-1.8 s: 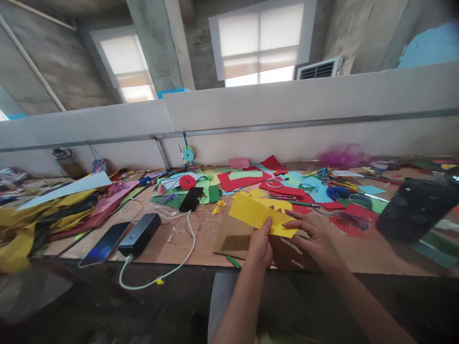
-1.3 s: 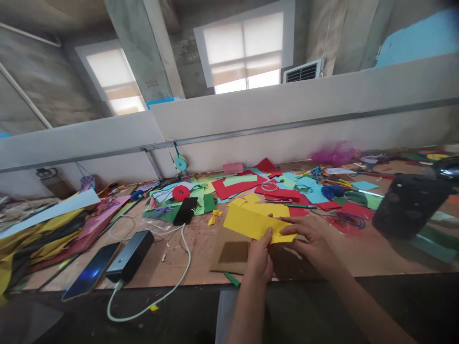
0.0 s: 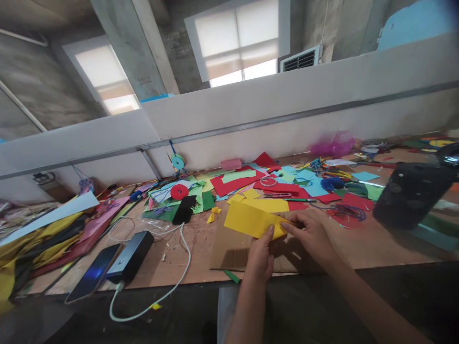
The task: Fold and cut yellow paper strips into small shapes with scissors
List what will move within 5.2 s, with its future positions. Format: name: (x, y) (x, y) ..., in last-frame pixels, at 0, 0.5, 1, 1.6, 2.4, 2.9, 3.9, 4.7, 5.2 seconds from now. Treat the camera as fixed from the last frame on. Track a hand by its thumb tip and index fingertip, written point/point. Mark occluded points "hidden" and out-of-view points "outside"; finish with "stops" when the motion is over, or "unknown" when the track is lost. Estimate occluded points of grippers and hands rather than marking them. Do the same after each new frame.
left hand: (275, 225)/(273, 216) (277, 229)/(273, 218) (276, 228)/(271, 217) (277, 228)/(272, 217) (283, 231)/(282, 225) (278, 230)/(276, 224) (281, 229)/(276, 223) (279, 229)/(276, 221) (277, 229)/(274, 224)
right hand: (282, 222)/(288, 228) (283, 223)/(286, 219) (288, 223)/(290, 225) (289, 220)/(295, 229) (290, 219)/(296, 229) (286, 226)/(286, 224) (291, 220)/(294, 232) (284, 226)/(283, 231) (302, 211)/(304, 220)

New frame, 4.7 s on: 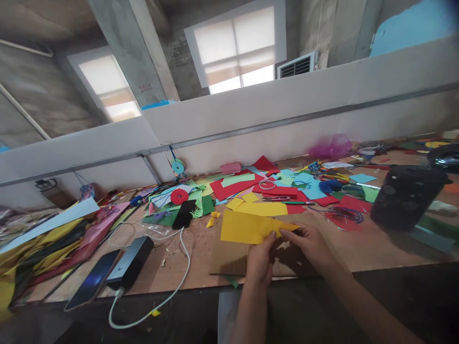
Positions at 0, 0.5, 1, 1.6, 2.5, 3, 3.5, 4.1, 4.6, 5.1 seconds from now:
yellow paper strip: (255, 228) (254, 228) (274, 234) (278, 209) (284, 224) (289, 233) (290, 235) (290, 226) (280, 218) (283, 217)
left hand: (276, 232)/(274, 225) (275, 233)/(273, 228) (284, 237)/(279, 226) (280, 223)/(284, 227) (269, 223)/(272, 227) (269, 223)/(271, 227) (266, 222)/(267, 233) (268, 223)/(267, 232) (264, 221)/(267, 230) (267, 222)/(269, 234)
right hand: (281, 230)/(281, 234) (299, 215)/(302, 223) (286, 227)/(293, 234) (289, 221)/(292, 225) (283, 220)/(280, 214) (292, 224)/(286, 223) (290, 223)/(286, 227) (287, 221)/(283, 214) (277, 224)/(275, 223) (279, 226)/(276, 226)

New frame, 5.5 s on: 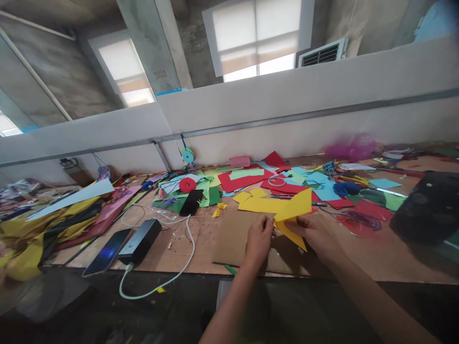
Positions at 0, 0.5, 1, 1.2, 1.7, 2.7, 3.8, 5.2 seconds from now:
yellow paper strip: (293, 214) (298, 214) (298, 214) (298, 214) (294, 205) (282, 184) (280, 184) (275, 175)
left hand: (272, 219)/(273, 230) (276, 219)/(276, 231) (277, 219)/(278, 231) (277, 218)/(278, 231) (278, 211)/(274, 220) (272, 186)/(269, 196) (269, 187)/(266, 195) (265, 179)/(262, 189)
right hand: (284, 224)/(282, 223) (290, 218)/(285, 215) (290, 218)/(286, 216) (290, 219)/(285, 217) (289, 213)/(283, 211) (277, 186)/(274, 189) unknown

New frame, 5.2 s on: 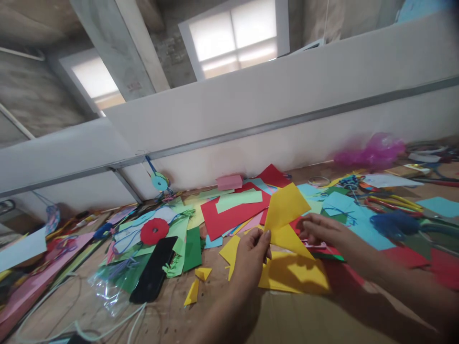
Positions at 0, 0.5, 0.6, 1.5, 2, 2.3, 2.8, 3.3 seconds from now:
yellow paper strip: (285, 219) (306, 226) (306, 226) (292, 223) (300, 226) (302, 223) (301, 226) (325, 274)
left hand: (271, 230)/(266, 247) (282, 236)/(282, 254) (283, 237)/(282, 253) (287, 240)/(281, 255) (290, 244)/(286, 258) (285, 240)/(281, 255) (291, 246)/(283, 256) (293, 256)/(290, 259)
right hand: (305, 216)/(303, 224) (300, 233)/(294, 233) (299, 233)/(294, 234) (298, 239)/(303, 250) (299, 237)/(301, 243) (300, 233)/(303, 240) (298, 240)/(294, 241) (302, 258)/(291, 247)

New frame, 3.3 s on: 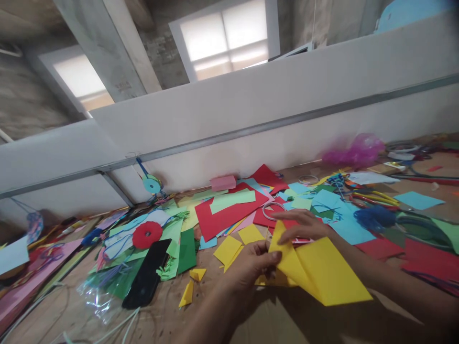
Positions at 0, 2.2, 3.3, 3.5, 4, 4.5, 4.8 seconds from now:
yellow paper strip: (312, 268) (259, 218) (263, 220) (263, 219) (263, 219) (267, 221) (266, 223)
left hand: (283, 253)/(281, 255) (256, 229)/(252, 225) (259, 230)/(255, 225) (260, 230)/(255, 225) (260, 231)/(255, 225) (264, 234)/(260, 227) (265, 234)/(262, 228)
right hand: (291, 254)/(281, 244) (294, 221)/(296, 238) (292, 222)/(294, 236) (291, 223)/(293, 237) (291, 222)/(295, 236) (290, 225)/(295, 239) (290, 225)/(297, 240)

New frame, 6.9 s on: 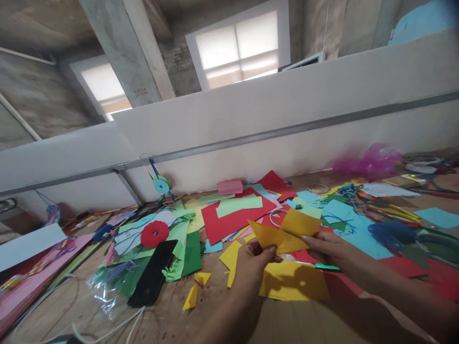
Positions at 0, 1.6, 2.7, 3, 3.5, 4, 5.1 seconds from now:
yellow paper strip: (280, 236) (279, 237) (280, 239) (280, 240) (274, 230) (289, 241) (287, 250)
left hand: (280, 247)/(277, 241) (280, 248)/(278, 240) (282, 249)/(279, 243) (281, 249)/(278, 243) (272, 235)/(273, 233) (266, 237)/(265, 228) (281, 250)/(276, 263)
right hand: (300, 236)/(314, 251) (300, 235)/(306, 248) (299, 237)/(307, 251) (300, 234)/(305, 248) (303, 226)/(293, 214) (298, 243)/(291, 245) (291, 232)/(294, 245)

